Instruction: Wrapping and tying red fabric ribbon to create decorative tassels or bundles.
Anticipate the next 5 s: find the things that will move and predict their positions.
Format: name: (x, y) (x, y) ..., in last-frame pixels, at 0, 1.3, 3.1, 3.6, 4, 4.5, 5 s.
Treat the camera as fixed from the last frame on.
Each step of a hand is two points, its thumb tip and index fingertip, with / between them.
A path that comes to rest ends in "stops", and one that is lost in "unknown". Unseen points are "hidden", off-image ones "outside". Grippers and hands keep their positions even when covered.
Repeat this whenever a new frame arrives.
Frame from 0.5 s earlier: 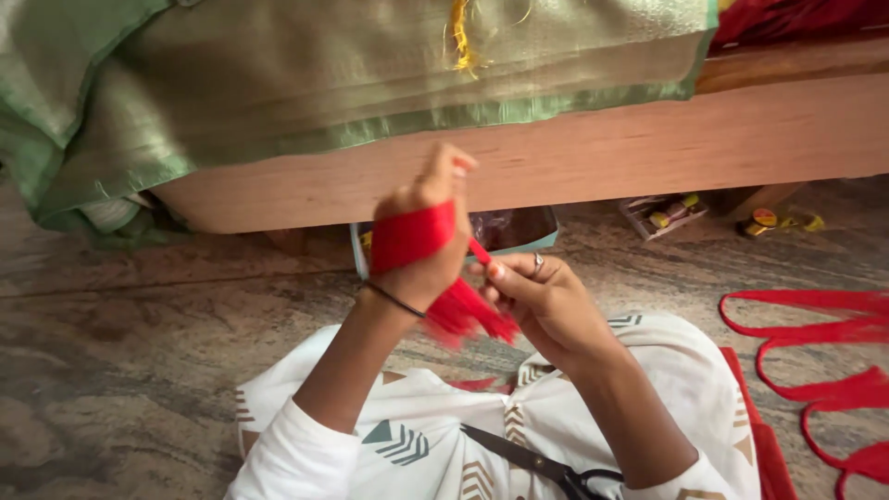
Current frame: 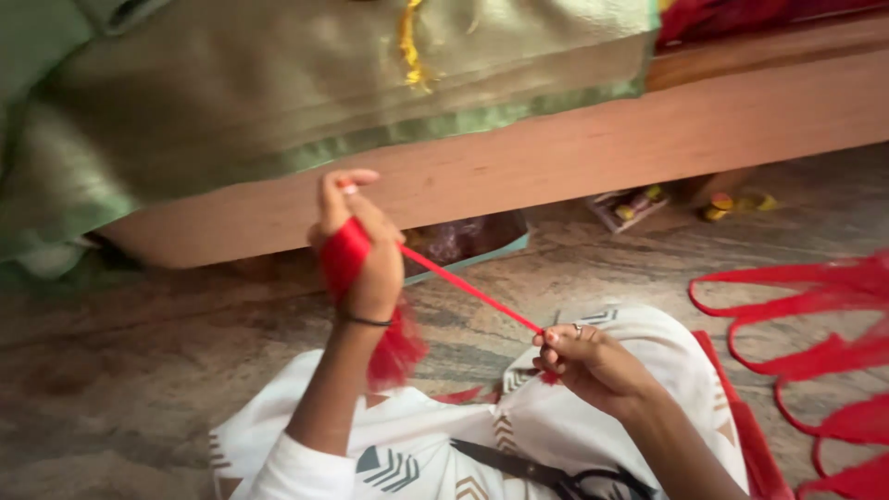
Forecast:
large red thread bundle: (347, 260) (346, 267) hidden hidden hidden (445, 325) (407, 313)
thin red thread strand: (472, 292) (487, 301) outside outside (855, 393) hidden hidden
right hand: (553, 333)/(544, 342) (580, 350)/(572, 353) outside (805, 407)/(803, 422) (748, 431)/(754, 432) (641, 315)/(641, 303) (466, 327)/(468, 320)

